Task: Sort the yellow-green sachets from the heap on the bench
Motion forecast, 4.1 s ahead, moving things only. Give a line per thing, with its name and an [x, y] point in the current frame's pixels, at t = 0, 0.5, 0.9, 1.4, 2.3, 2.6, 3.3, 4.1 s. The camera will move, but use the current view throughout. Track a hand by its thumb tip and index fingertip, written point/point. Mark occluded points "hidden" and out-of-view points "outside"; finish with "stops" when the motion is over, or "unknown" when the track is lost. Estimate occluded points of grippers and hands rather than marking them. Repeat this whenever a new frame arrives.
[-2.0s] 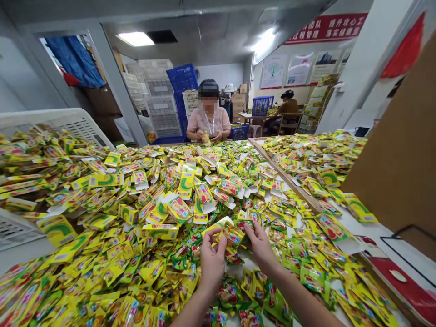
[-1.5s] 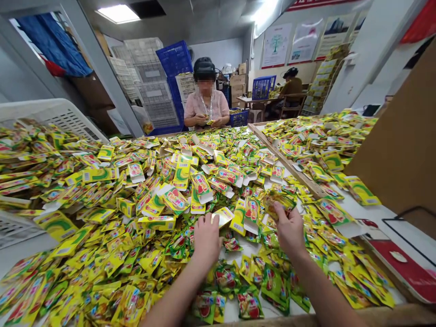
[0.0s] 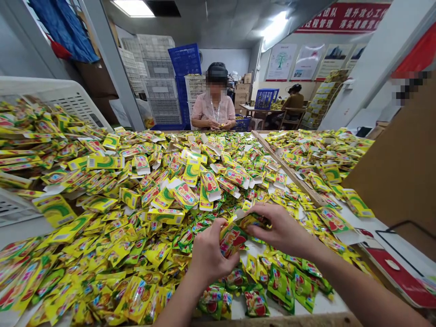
yellow watermelon-print carton: [231, 239] [234, 244] [232, 240] [233, 241] [277, 193] hidden hidden hidden
left hand: [236, 250]/[229, 229] [239, 254]/[235, 235] [239, 252]/[232, 232] [238, 254]/[232, 230] [232, 232]/[225, 217] [220, 223]/[210, 210] [231, 226]/[225, 218] [230, 227]/[222, 226]
right hand: [250, 224]/[246, 227] [237, 231]/[241, 222] [239, 224]/[238, 220] [234, 247]/[234, 246] [264, 209]/[263, 211] unknown

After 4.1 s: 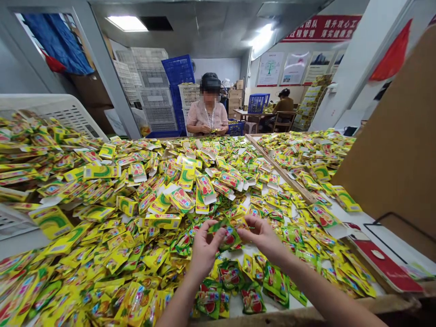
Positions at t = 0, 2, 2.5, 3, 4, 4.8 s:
yellow watermelon-print carton: [244, 216] [244, 216] [247, 217] [220, 226] [218, 228] [222, 228]
bunch of yellow-green sachets: [228, 233] [248, 217] [249, 243] [242, 213] hidden hidden
left hand: [224, 227]/[217, 227] [227, 226]/[224, 223] [229, 240]/[234, 229] [227, 234]/[215, 229] [232, 238]/[219, 234] [229, 240]/[220, 223]
right hand: [236, 231]/[235, 227] [245, 213]/[247, 215] [248, 246]/[251, 240] [242, 218]/[240, 215] [233, 215]/[233, 218] [223, 233]/[223, 233]

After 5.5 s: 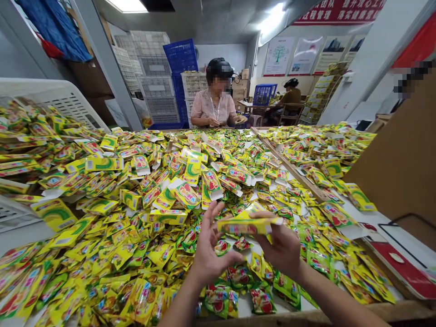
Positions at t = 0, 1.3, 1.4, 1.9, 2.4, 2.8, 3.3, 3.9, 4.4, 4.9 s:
yellow watermelon-print carton: [254, 216] [254, 216] [254, 216] hidden hidden hidden hidden [250, 223] [237, 222] [239, 235]
bunch of yellow-green sachets: hidden hidden hidden [302, 198] [294, 212] [286, 210] [278, 225] [270, 204] [279, 211] [255, 219]
left hand: [243, 252]/[219, 206] [228, 226]/[226, 217] [226, 222]/[226, 216] [266, 210]/[263, 205] [263, 216]/[260, 214] [263, 212]/[267, 209] [276, 219]/[272, 221] [245, 236]/[242, 224] [240, 229]/[227, 214] [242, 241]/[234, 222]
right hand: [252, 233]/[249, 230] [282, 206]/[283, 204] [279, 208]/[280, 206] [294, 201]/[295, 197] [287, 208]/[287, 209] [283, 207]/[278, 209] [272, 231]/[267, 225] [275, 202]/[275, 208] [275, 207]/[277, 211] [249, 228]/[242, 223]

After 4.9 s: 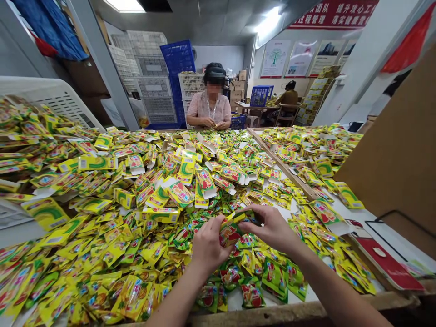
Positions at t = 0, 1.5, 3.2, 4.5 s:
yellow watermelon-print carton: [230, 232] [228, 218] hidden hidden
left hand: [233, 238]/[225, 219] [227, 223]/[217, 208] [222, 220]/[216, 209] [245, 212]/[243, 217]
right hand: [238, 225]/[232, 220] [237, 219]/[233, 217] [287, 176]/[288, 174] [255, 209]/[247, 211]

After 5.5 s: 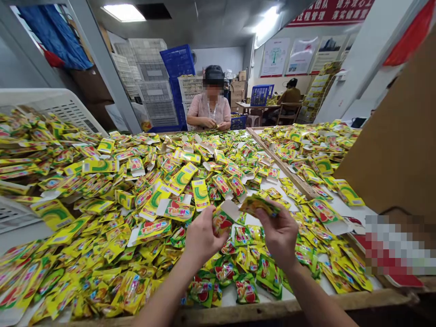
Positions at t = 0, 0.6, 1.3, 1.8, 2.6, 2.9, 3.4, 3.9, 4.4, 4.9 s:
yellow watermelon-print carton: [224, 219] [224, 238] [223, 228] [226, 231] hidden hidden hidden hidden hidden hidden
bunch of yellow-green sachets: [260, 206] [233, 223] hidden hidden hidden hidden hidden hidden hidden hidden
yellow watermelon-print carton: [200, 194] [200, 194] [200, 194] [200, 194] [200, 194] [200, 194] [200, 194] [209, 180] [225, 225] [229, 230]
bunch of yellow-green sachets: hidden hidden hidden hidden hidden [262, 197] [241, 212] [244, 211] [248, 210] [247, 221]
left hand: [225, 229]/[217, 214] [223, 246]/[221, 227] [229, 238]/[219, 217] [220, 230]/[220, 219] [236, 213]/[234, 204] [231, 211]/[234, 204] [232, 212]/[234, 207] [206, 187]/[209, 179] [232, 234]/[220, 213] [227, 237]/[225, 220]
right hand: [258, 209]/[259, 202] [231, 223]/[238, 220] [227, 226]/[224, 227] [229, 233]/[231, 215] [251, 196]/[254, 194] [256, 196]/[257, 197] [238, 216]/[234, 213] unknown

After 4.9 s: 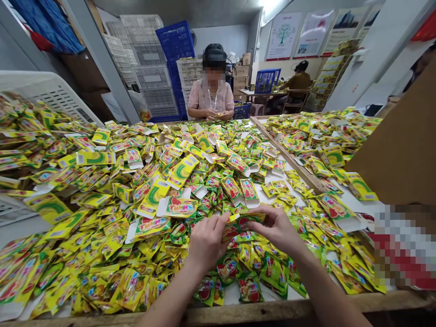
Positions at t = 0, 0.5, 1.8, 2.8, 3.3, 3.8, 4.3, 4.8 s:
yellow watermelon-print carton: [232, 225] [233, 226] [313, 157] hidden hidden hidden hidden hidden
yellow watermelon-print carton: [232, 189] [232, 189] [232, 189] [232, 189] [232, 189] [240, 186] [220, 223] [222, 229]
bunch of yellow-green sachets: hidden hidden hidden [278, 191] [255, 205] [249, 209] [240, 213] [237, 217]
left hand: [230, 232]/[228, 215] [237, 235]/[229, 215] [224, 224]/[215, 202] [245, 203]/[244, 203] [243, 204]/[246, 205] [230, 194]/[232, 184] [223, 223]/[215, 212] [223, 234]/[218, 219]
right hand: [245, 225]/[242, 218] [239, 219]/[242, 220] [310, 162]/[315, 160] [269, 198]/[270, 198] [257, 208]/[254, 207] unknown

